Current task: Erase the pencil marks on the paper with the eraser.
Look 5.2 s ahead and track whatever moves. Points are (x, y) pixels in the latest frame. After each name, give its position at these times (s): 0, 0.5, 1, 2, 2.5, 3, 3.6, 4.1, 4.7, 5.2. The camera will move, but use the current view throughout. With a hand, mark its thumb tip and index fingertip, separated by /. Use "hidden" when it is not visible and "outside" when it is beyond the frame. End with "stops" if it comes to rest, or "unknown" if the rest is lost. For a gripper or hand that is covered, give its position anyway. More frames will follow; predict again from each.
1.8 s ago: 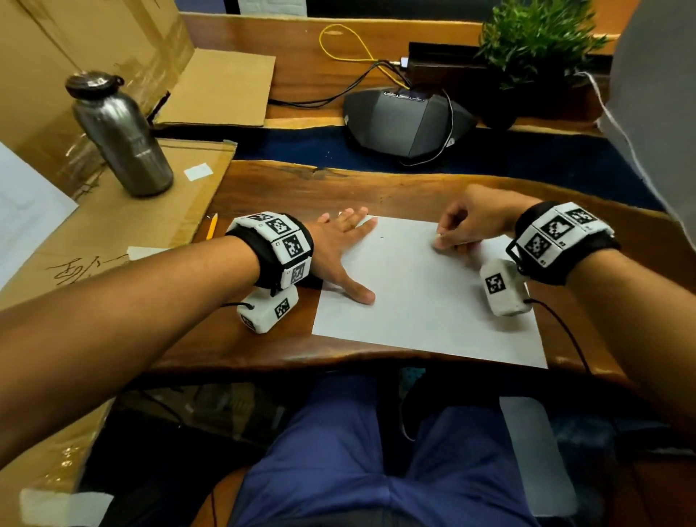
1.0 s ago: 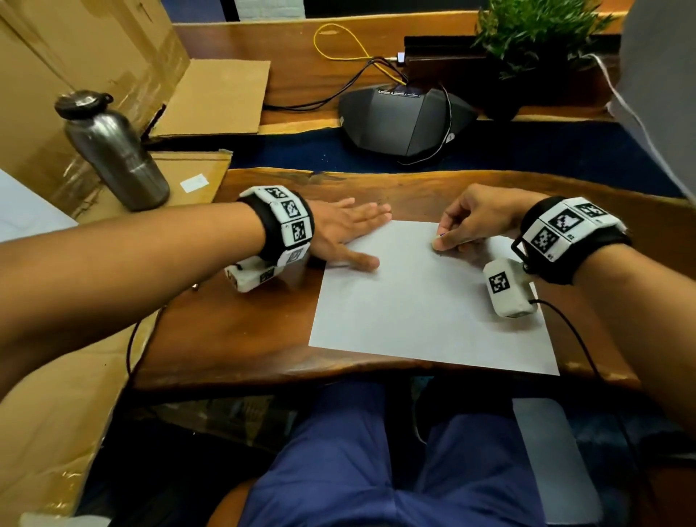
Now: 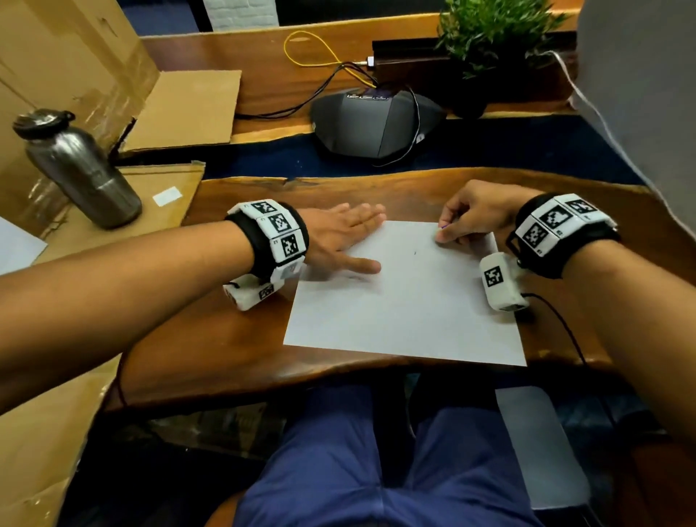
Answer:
white eraser in blue sleeve: hidden hidden hidden (350, 227) (331, 275) (328, 295) (325, 264) (320, 256) (316, 260) (360, 253)
left hand: (379, 269)/(385, 215) (388, 258)/(384, 209) (385, 271)/(396, 224) (315, 309)/(328, 217) (310, 312)/(326, 215) (311, 316)/(326, 216) (311, 316)/(328, 217) (308, 315)/(332, 221) (308, 317)/(334, 222) (313, 316)/(330, 217)
right hand: (436, 240)/(445, 238) (435, 240)/(444, 237) (435, 242)/(444, 237) (342, 238)/(346, 232) (326, 286)/(325, 280) (322, 309)/(322, 303) (319, 276)/(320, 271) (315, 266)/(316, 261) (309, 268)/(314, 261) (350, 267)/(362, 264)

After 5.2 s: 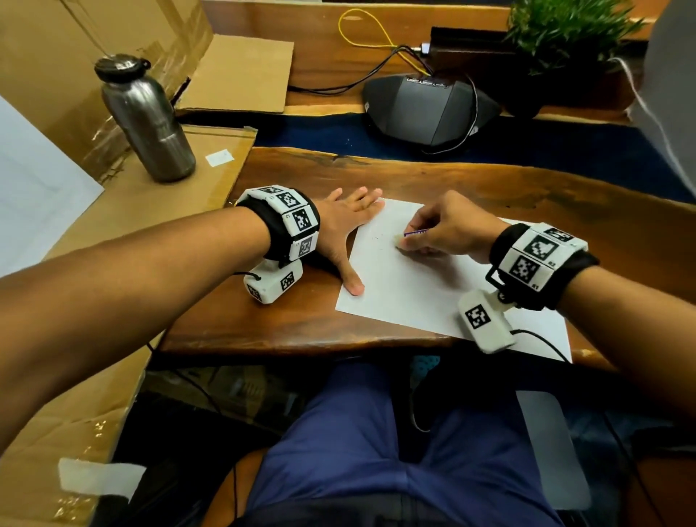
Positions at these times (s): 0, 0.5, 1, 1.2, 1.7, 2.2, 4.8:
white eraser in blue sleeve: (412, 235) (387, 242) (379, 254) (378, 247) (381, 250) (382, 272) (434, 238)
left hand: (361, 290)/(382, 197) (365, 306)/(390, 217) (366, 305)/(393, 219) (365, 308)/(393, 221) (366, 306)/(393, 218) (364, 305)/(391, 215) (347, 291)/(379, 242)
right hand: (400, 248)/(412, 246) (375, 250)/(383, 245) (368, 266)/(372, 257) (368, 261)/(372, 253) (369, 263)/(376, 255) (374, 284)/(378, 274) (424, 252)/(434, 246)

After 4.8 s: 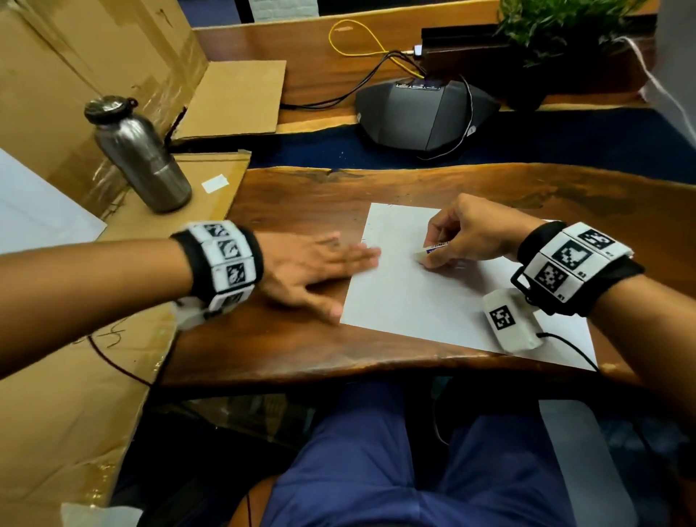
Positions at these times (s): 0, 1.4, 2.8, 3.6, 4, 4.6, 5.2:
white eraser in blue sleeve: (432, 250) (382, 210) (402, 211) (381, 246) (400, 205) (386, 222) (395, 208)
left hand: (343, 312)/(375, 258) (374, 294)/(379, 200) (377, 276)/(377, 204) stops
right hand: (422, 265)/(432, 259) (373, 220)/(385, 213) (393, 222)/(399, 215) (379, 249)/(385, 241) (389, 234)/(392, 220) (382, 248)/(387, 234) (387, 237)/(397, 219)

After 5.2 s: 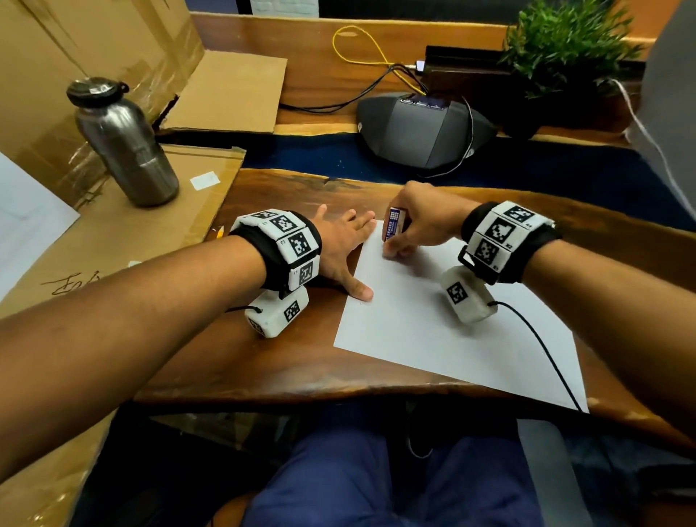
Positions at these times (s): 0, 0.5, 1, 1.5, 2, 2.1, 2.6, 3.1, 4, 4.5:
white eraser in blue sleeve: (394, 225) (395, 223) (455, 232) (462, 247) (453, 250) (436, 243) (398, 239) (389, 237) hidden hidden
left hand: (370, 295)/(374, 219) (371, 297)/(374, 219) (377, 303)/(374, 219) (394, 324)/(416, 262) (377, 293)/(375, 223) (378, 295)/(378, 223) (379, 299)/(378, 224) stops
right hand: (384, 254)/(394, 236) (384, 252)/(397, 233) (448, 247)/(452, 236) (458, 252)/(456, 249) (439, 257)/(448, 245) (430, 248)/(427, 241) (390, 249)/(394, 246) (382, 243)/(389, 242) (378, 247)/(387, 246) (383, 233)/(392, 233)

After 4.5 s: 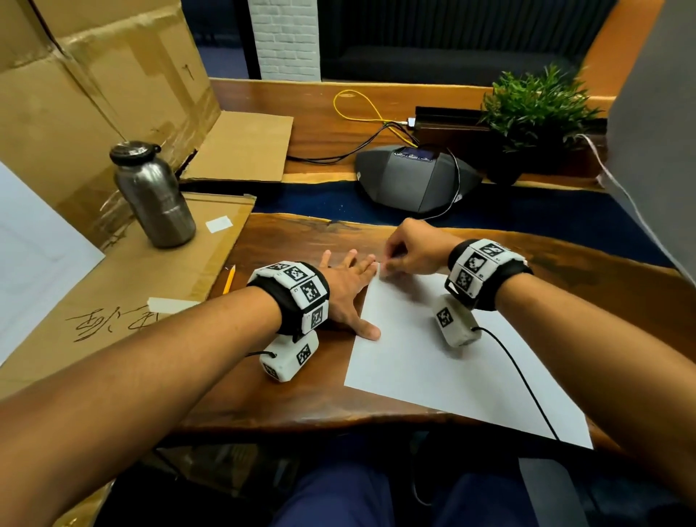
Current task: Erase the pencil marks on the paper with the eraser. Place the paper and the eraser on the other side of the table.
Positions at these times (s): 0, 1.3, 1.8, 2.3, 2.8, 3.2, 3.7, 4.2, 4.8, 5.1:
white sheet of paper: (462, 350) (459, 347) (451, 342) (445, 339) (446, 261) (482, 213) (485, 228) (480, 205) (483, 216) (479, 212)
white eraser in blue sleeve: hidden hidden hidden hidden (540, 265) (591, 210) (598, 208) (596, 197) (596, 203) (597, 211)
left hand: (378, 336)/(375, 263) (378, 334)/(372, 257) (395, 324)/(385, 258) (407, 273)/(403, 248) (383, 191)/(385, 179) (382, 132)/(394, 146) (375, 169)/(390, 150) (380, 174)/(386, 173) (405, 219)/(394, 195) (379, 183)/(392, 187)
right hand: (381, 270)/(390, 270) (463, 293)/(466, 287) (509, 321)/(512, 318) (504, 317)/(510, 317) (533, 234)/(533, 242) (586, 186)/(585, 184) (605, 182)/(598, 183) (610, 172)/(600, 172) (614, 176)/(605, 177) (614, 182)/(604, 187)

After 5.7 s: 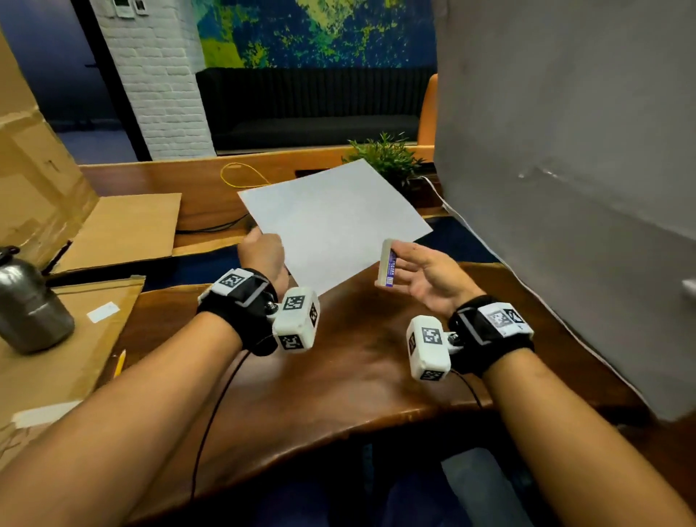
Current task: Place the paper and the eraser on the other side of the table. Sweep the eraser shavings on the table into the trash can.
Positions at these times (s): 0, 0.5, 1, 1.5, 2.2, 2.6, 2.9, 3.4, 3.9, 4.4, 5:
white sheet of paper: (332, 222) (407, 262) (431, 260) (422, 257) stops
white eraser in blue sleeve: (387, 264) (453, 278) (449, 287) (442, 280) (431, 269) stops
left hand: (279, 245)/(286, 225) (367, 272)/(336, 222) (419, 295)/(420, 292) (389, 293)/(382, 273) (348, 375)/(336, 321) (289, 312)/(269, 285) (351, 365)/(335, 311) (286, 350)/(252, 307) (351, 332)/(334, 297) (413, 401)/(395, 339) (380, 389)/(348, 326)
right hand: (393, 248)/(385, 249) (446, 268)/(452, 269) (436, 271)/(442, 275) (416, 266)/(422, 260) (459, 332)/(463, 304) (507, 356)/(512, 348) (507, 357)/(510, 350) (508, 355)/(513, 351) (508, 357)/(512, 352) (509, 352)/(513, 352) (507, 347)/(513, 352)

